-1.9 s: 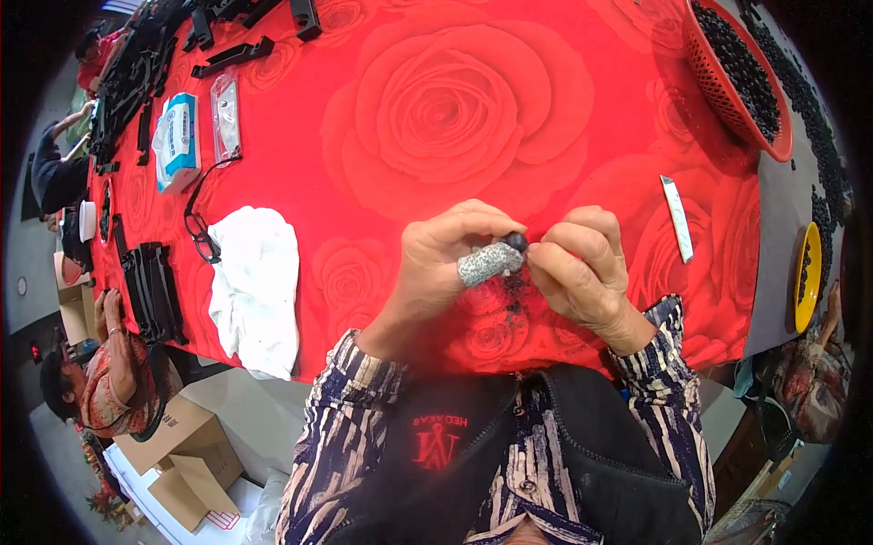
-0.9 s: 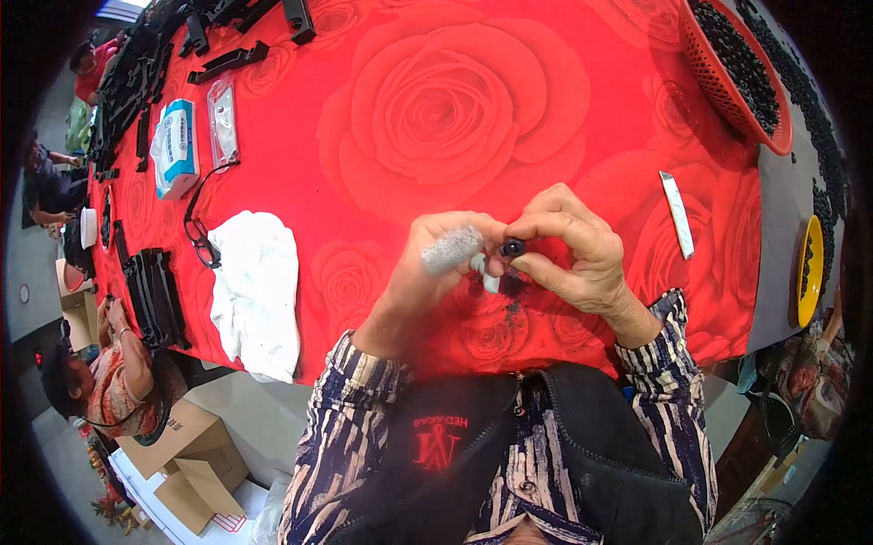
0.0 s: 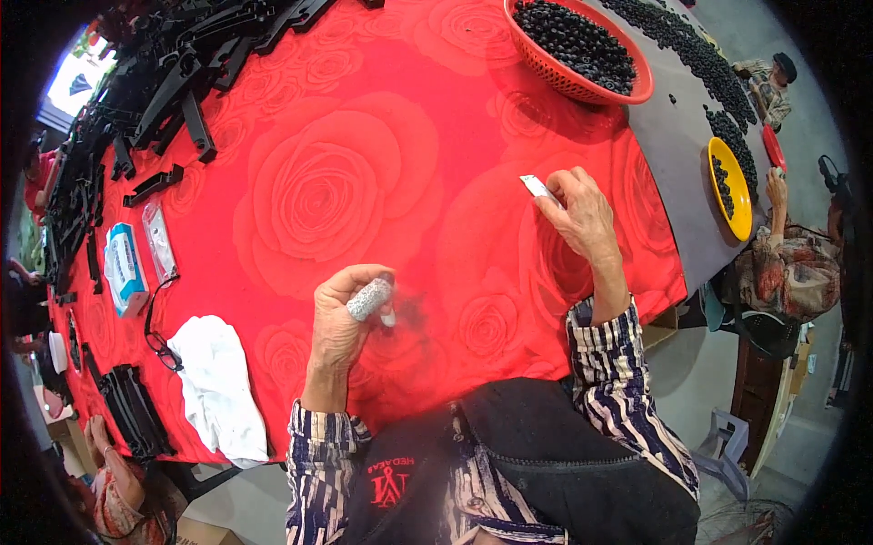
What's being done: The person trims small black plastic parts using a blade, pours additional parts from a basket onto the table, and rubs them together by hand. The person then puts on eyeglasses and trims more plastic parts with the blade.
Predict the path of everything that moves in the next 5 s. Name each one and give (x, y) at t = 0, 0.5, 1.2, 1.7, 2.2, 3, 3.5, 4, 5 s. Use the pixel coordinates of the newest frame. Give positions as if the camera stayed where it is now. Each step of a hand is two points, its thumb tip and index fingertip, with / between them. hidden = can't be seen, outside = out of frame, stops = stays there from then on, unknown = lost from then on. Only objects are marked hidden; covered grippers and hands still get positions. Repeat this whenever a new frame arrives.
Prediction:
small round black plastic part: (398, 290) (395, 290) (412, 300) (415, 297) stops
white-wrapped blade: (543, 192) (478, 238) (432, 284) (434, 282) (434, 285) (430, 288) (439, 302) (443, 310) (433, 279)
left hand: (379, 286)/(384, 272) (392, 302)/(391, 281) (407, 307)/(409, 288) (412, 308)/(414, 286) (415, 308)/(418, 287) (409, 300)/(411, 280) stops
right hand: (541, 196)/(556, 193) (479, 228)/(463, 210) (434, 287)/(425, 282) (435, 290)/(429, 283) (435, 292)/(429, 286) (433, 296)/(427, 292) (434, 307)/(419, 279) (438, 313)/(418, 279) (437, 286)/(424, 271)

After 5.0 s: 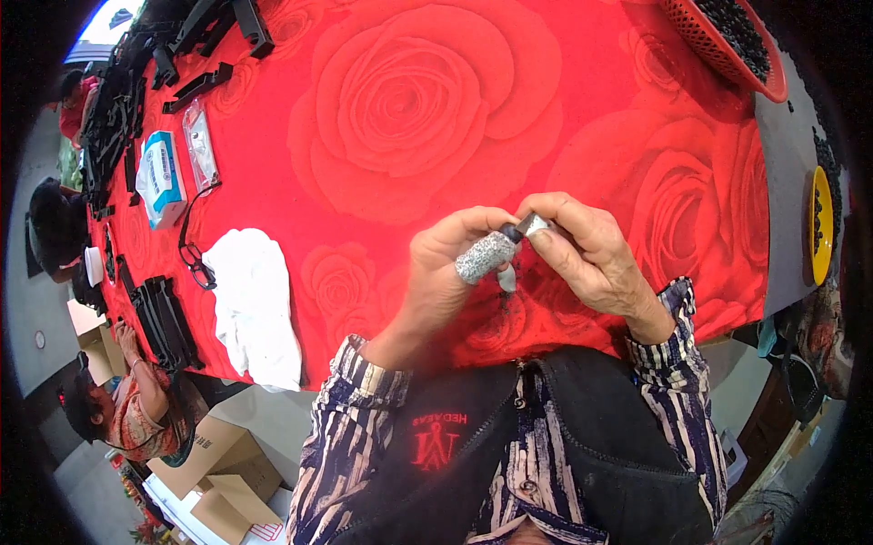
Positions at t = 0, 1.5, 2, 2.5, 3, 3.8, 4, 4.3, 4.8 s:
white-wrapped blade: (537, 226) (539, 227) (539, 227) (537, 227) (556, 237) (545, 274) (544, 272) (554, 238) (546, 225)
left hand: (502, 246)/(510, 218) (503, 250)/(510, 221) (505, 247)/(511, 219) (507, 248)/(505, 215) (498, 237)/(508, 213) (508, 245)/(521, 231) (504, 242)/(519, 225) (496, 236)/(504, 213) (511, 251)/(516, 222)
right hand: (538, 234)/(526, 212) (543, 225)/(527, 222) (541, 225)/(527, 225) (540, 230)/(528, 226) (530, 257)/(530, 219) (525, 263)/(520, 230) (525, 267)/(519, 227) (535, 261)/(530, 226) (543, 240)/(534, 219)

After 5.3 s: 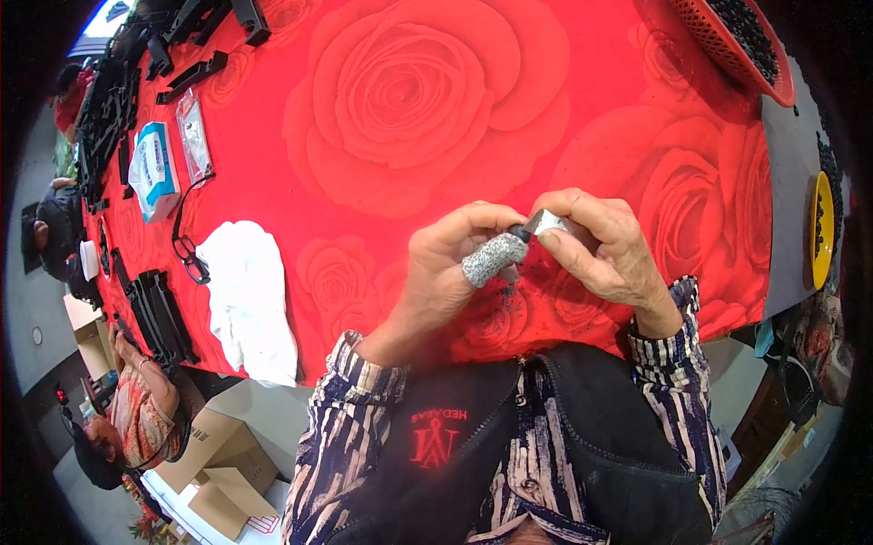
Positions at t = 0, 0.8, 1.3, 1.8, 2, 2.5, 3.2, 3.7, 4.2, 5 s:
small round black plastic part: (518, 233) (516, 232) (515, 232) (511, 234) (515, 234) (513, 234) (512, 236) (510, 235) (509, 227) (504, 222)
white-wrapped blade: (550, 223) (546, 226) (544, 227) (541, 228) (546, 229) (545, 227) (547, 231) (569, 224) (545, 264) (542, 254)
left hand: (511, 248)/(516, 218) (512, 249)/(517, 219) (513, 248)/(517, 218) (511, 248)/(513, 218) (512, 250)/(516, 222) (513, 251)/(515, 220) (513, 254)/(516, 226) (505, 247)/(509, 221) (502, 240)/(506, 216) (498, 230)/(502, 212)
right hand: (544, 240)/(539, 217) (543, 239)/(539, 223) (542, 240)/(540, 225) (541, 243)/(539, 226) (542, 243)/(539, 229) (542, 242)/(537, 228) (542, 244)/(538, 234) (549, 244)/(542, 214) (533, 271)/(523, 226) (536, 266)/(516, 216)

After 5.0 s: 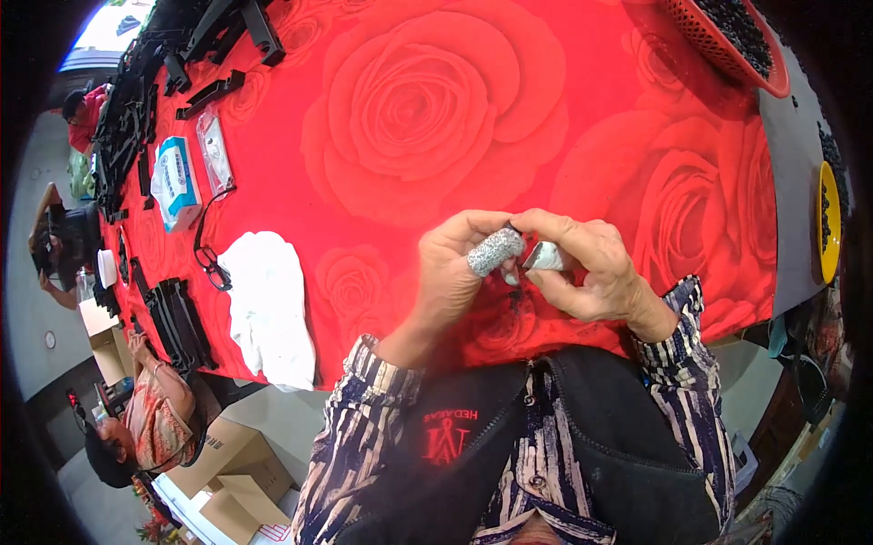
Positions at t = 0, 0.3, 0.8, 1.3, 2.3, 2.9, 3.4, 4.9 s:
small round black plastic part: (510, 228) (506, 225) (518, 239) (518, 237) (520, 225) (424, 167) hidden hidden
white-wrapped blade: (546, 256) (558, 243) (546, 232) (548, 229) (542, 254) (539, 205) (565, 171) (703, 208)
left hand: (505, 236)/(508, 219) (503, 236)/(507, 214) (513, 252)/(518, 225) (512, 251)/(517, 224) (508, 233)/(518, 219) (434, 182)/(425, 161) (428, 165)/(392, 133) (439, 175)/(422, 156)
right hand: (541, 269)/(519, 221) (549, 263)/(533, 221) (541, 249)/(535, 229) (542, 248)/(537, 233) (537, 258)/(524, 215) (534, 216)/(541, 186) (548, 174)/(556, 152) unknown

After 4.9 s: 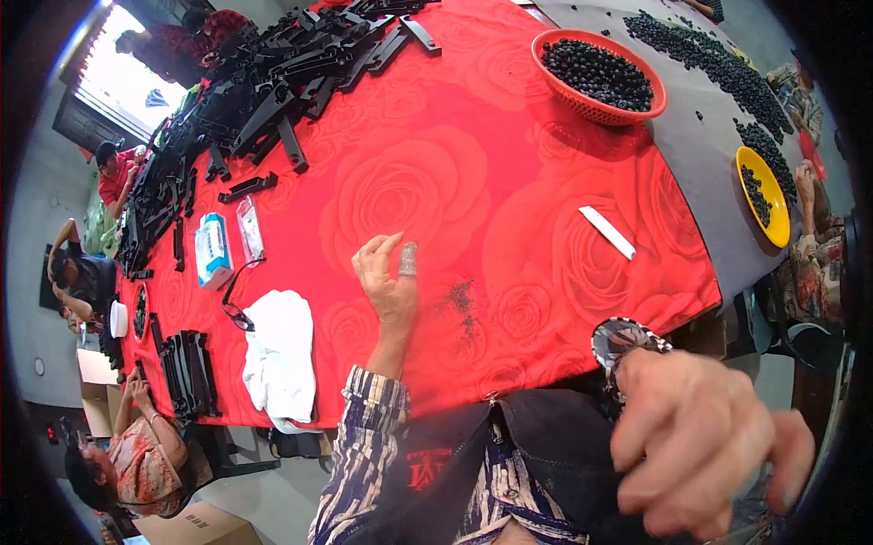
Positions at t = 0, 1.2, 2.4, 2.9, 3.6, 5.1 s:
left hand: (415, 249)/(404, 234) outside outside outside outside outside

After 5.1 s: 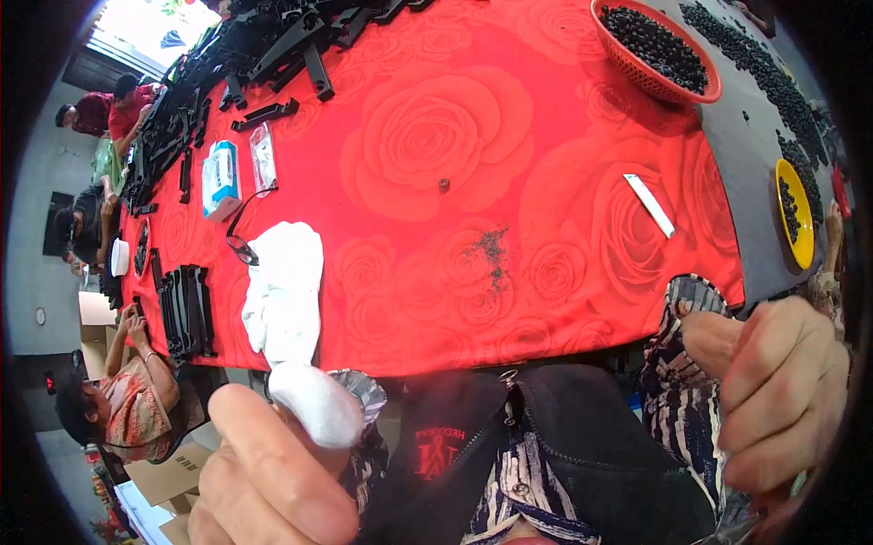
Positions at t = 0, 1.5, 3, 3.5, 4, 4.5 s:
red plastic basket of black parts: (655, 52) (658, 51) (657, 73) stops
handful of small black plastic parts: hidden hidden (642, 63) (655, 50) (520, 60) (489, 93)
left hand: outside/(191, 540) (527, 241)/(536, 230) (636, 44)/(602, 40) (644, 21)/(650, 26) (503, 35)/(507, 33) (477, 95)/(471, 84)
right hand: (710, 492)/(706, 497) (692, 87)/(682, 95) (646, 47)/(642, 56) (660, 32)/(651, 36) (524, 37)/(516, 40) (499, 95)/(494, 81)

